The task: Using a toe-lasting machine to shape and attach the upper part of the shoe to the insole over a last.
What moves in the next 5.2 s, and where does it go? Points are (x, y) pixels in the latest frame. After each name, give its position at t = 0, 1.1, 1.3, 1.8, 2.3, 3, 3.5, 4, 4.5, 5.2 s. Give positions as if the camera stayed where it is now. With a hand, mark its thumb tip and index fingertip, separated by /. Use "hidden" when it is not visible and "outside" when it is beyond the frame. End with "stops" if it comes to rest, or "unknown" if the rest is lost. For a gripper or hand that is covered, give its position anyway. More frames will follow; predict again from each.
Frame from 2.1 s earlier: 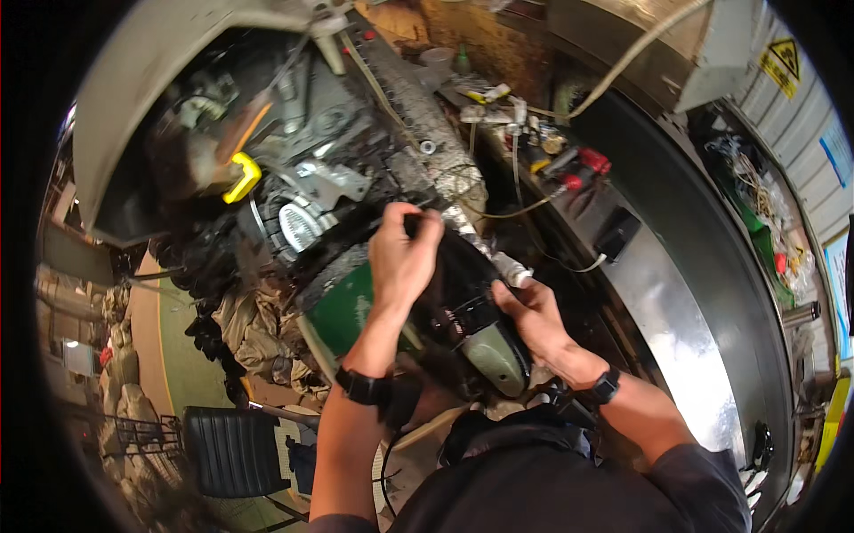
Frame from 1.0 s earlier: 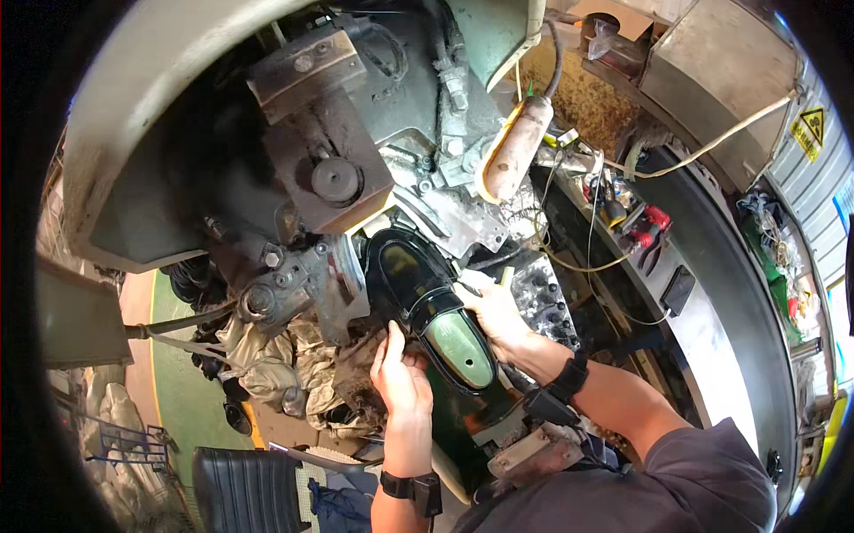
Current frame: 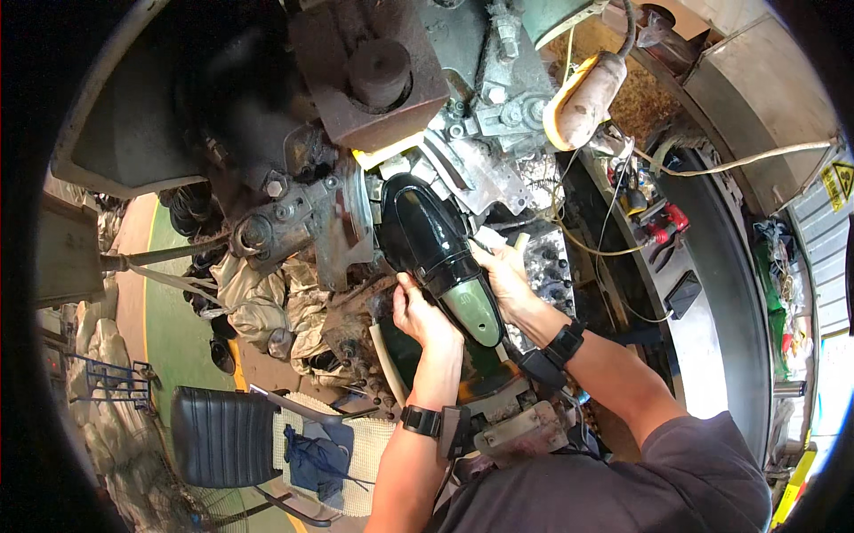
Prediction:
black shoe on green last: (438, 257) (441, 269) (441, 269) (441, 269) (441, 269) (425, 271) (420, 269) (423, 271) (442, 283) (452, 283)
left hand: (398, 275)/(412, 268) (339, 380)/(347, 379) (401, 412)/(402, 409) (383, 395)/(384, 391) (411, 316)/(370, 284) (453, 292)/(388, 260) (448, 291)/(386, 256) (455, 294)/(393, 258) (483, 310)/(411, 271) (483, 325)/(416, 286)
right hand: (471, 243)/(464, 238) (549, 249)/(541, 250) (562, 274)/(556, 279) (543, 298)/(553, 298) (522, 300)/(518, 295) (510, 291)/(507, 285) (509, 292)/(508, 282) (514, 292)/(513, 282) (527, 296)/(520, 288) (535, 286)/(541, 283)

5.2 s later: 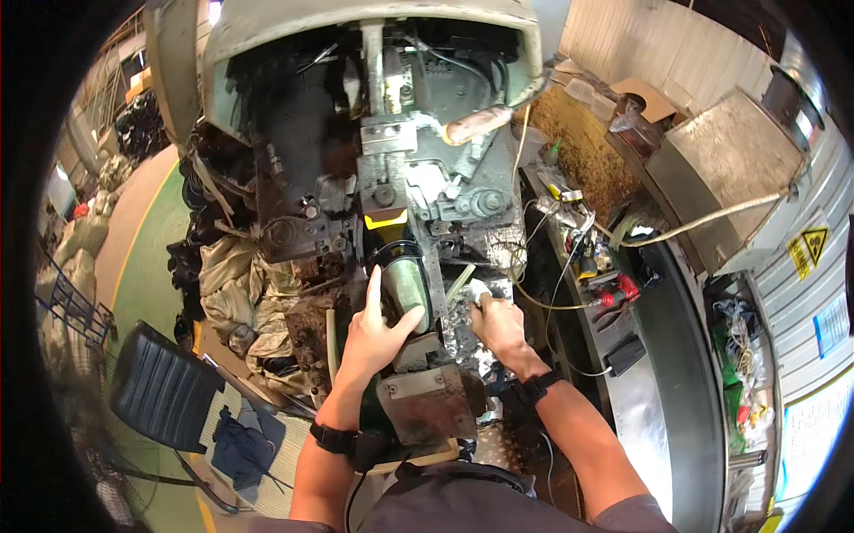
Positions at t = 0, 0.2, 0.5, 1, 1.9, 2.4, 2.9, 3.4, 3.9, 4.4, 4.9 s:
black shoe on green last: (403, 280) (409, 276) (409, 276) (407, 270) (643, 437) (685, 516) outside stops
glossy black shoe upper: (655, 267) (655, 267) (655, 267) (655, 267) (655, 267) (655, 267) (655, 267) (655, 267) (664, 393) (689, 435) (671, 468)
green last with white insole: hidden hidden hidden hidden (642, 242) (642, 242) (642, 242) (642, 242) (642, 242) (641, 254) (675, 385)
left hand: (418, 312)/(375, 272) (359, 329)/(359, 319) (342, 324)/(346, 319) (342, 324)/(343, 309) (618, 389)/(609, 386) (559, 414)/(554, 399) (604, 376)/(616, 347) (619, 365)/(625, 335) (692, 326)/(686, 324) (628, 269)/(626, 248) (657, 402)/(673, 404)
right hand: (473, 307)/(480, 307) (469, 299)/(484, 308) (399, 317)/(433, 262) (398, 318)/(430, 286) (630, 462)/(647, 446) (675, 509)/(676, 507) (592, 489)/(611, 471) outside (698, 414)/(684, 427) (682, 488)/(674, 480) (662, 501)/(655, 494)

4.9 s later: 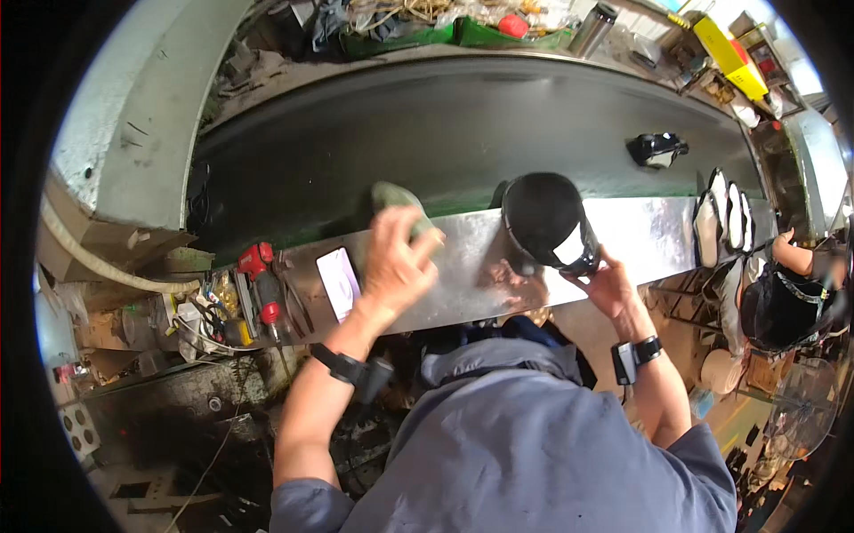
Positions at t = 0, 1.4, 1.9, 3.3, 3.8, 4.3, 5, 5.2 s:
glossy black shoe upper: (548, 223) (480, 292) (476, 300) (294, 527) (296, 527) (299, 526) outside outside
green last with white insole: (403, 213) (513, 312) (517, 331) outside outside stops
left hand: (425, 261)/(436, 236) (455, 244)/(436, 247) (459, 254)/(439, 261) outside outside outside stops
right hand: (596, 257)/(578, 249) (525, 354)/(530, 305) (526, 361)/(527, 301) outside outside stops

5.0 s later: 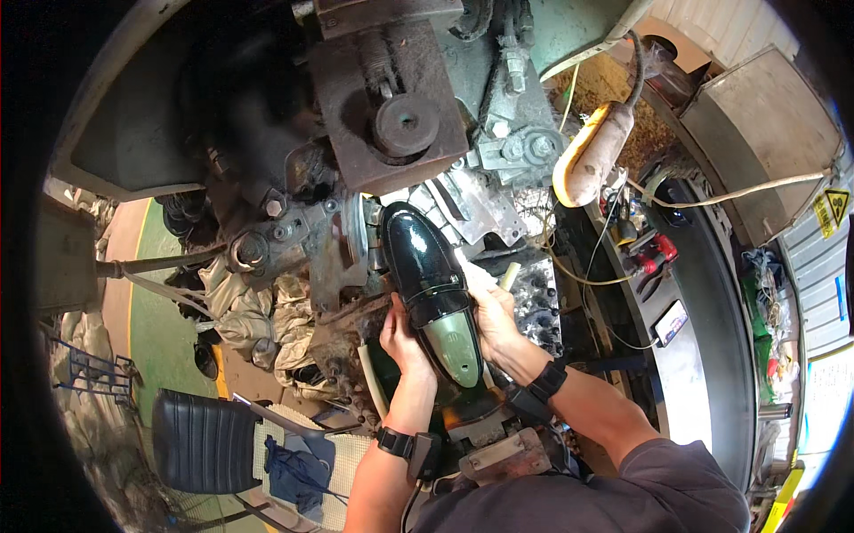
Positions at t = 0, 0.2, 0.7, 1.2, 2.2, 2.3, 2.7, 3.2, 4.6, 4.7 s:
glossy black shoe upper: (423, 264) (420, 264) (426, 258) (426, 258) (412, 281) (413, 282) (416, 279) (422, 289) (430, 303) (430, 303)
green last with white insole: (452, 345) (452, 346) (454, 339) (454, 339) (434, 322) (433, 321) (431, 318) (434, 323) (454, 366) (454, 366)
left hand: (391, 298)/(409, 292) (387, 297)/(408, 293) (326, 379)/(314, 368) (329, 372)/(317, 360) (477, 332)/(408, 296) (474, 329)/(406, 295) (464, 326)/(405, 294) (465, 327)/(407, 294) (560, 390)/(549, 349) (572, 402)/(566, 360)
right hand: (468, 270)/(455, 271) (466, 270)/(456, 268) (559, 306)/(553, 302) (540, 312)/(541, 311) (514, 325)/(513, 320) (513, 324)/(512, 321) (513, 325)/(509, 320) (514, 326)/(510, 319) (546, 296)/(498, 291) (540, 295)/(490, 292)

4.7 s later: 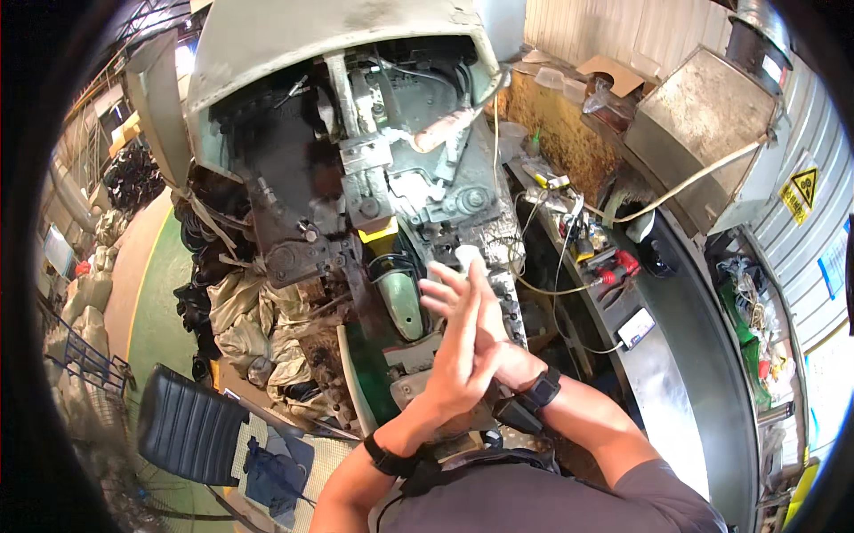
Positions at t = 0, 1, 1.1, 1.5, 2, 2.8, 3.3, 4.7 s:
glossy black shoe upper: (391, 264) (435, 334) (469, 349) (601, 397) (727, 468) (741, 491) stops
green last with white insole: (402, 304) (428, 367) (456, 382) (582, 414) (727, 464) (738, 492) stops
glossy black shoe upper: (659, 255) (659, 255) (659, 255) (659, 255) (659, 255) (659, 255) (691, 368) (704, 439)
left hand: (496, 341)/(482, 297) (380, 344)/(381, 288) (413, 362)/(417, 295) (541, 329)/(556, 321) (598, 403)/(599, 390) (657, 312)/(661, 298) (700, 325)/(698, 323) (698, 440)/(696, 433)
right hand: (473, 264)/(439, 267) (524, 350)/(496, 359) (546, 377)/(513, 383) (612, 420)/(590, 419) (735, 476)/(729, 474) (639, 467)/(658, 452) (697, 407)/(687, 414) (715, 456)/(716, 451)

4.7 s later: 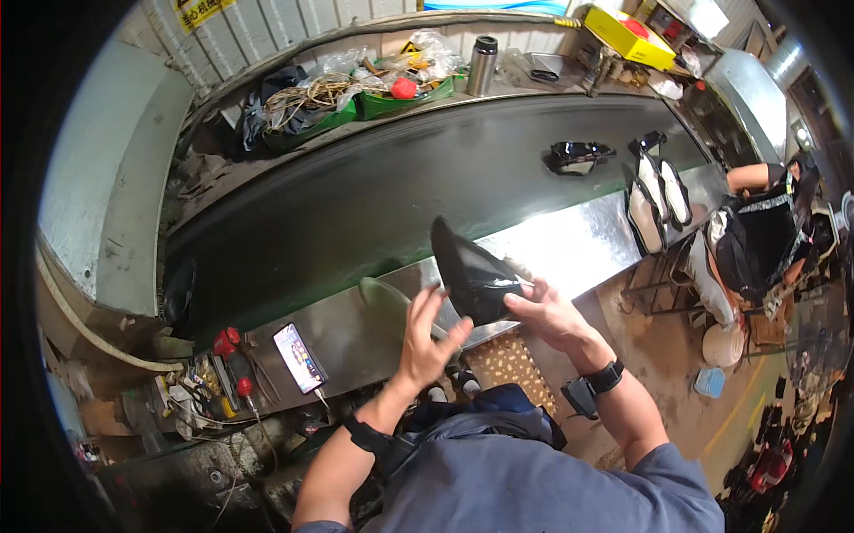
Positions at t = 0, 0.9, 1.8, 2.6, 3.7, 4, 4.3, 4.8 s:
glossy black shoe upper: (474, 276) (396, 336) (390, 306) (432, 335) (414, 340) (386, 356) (363, 403) outside
green last with white insole: (390, 306) (390, 306) (390, 306) (390, 306) (448, 346) (413, 383) (399, 514) outside
left hand: (472, 326)/(458, 307) (363, 349)/(379, 344) (333, 303)/(368, 298) (380, 300)/(387, 298) (387, 301)/(368, 306) (334, 335)/(319, 341) (289, 462)/(279, 470) outside
right hand: (512, 295)/(503, 265) (477, 419)/(459, 343) (415, 394)/(446, 356) (483, 391)/(479, 380) (456, 378)/(448, 330) (442, 401)/(418, 346) (343, 451)/(351, 439) outside

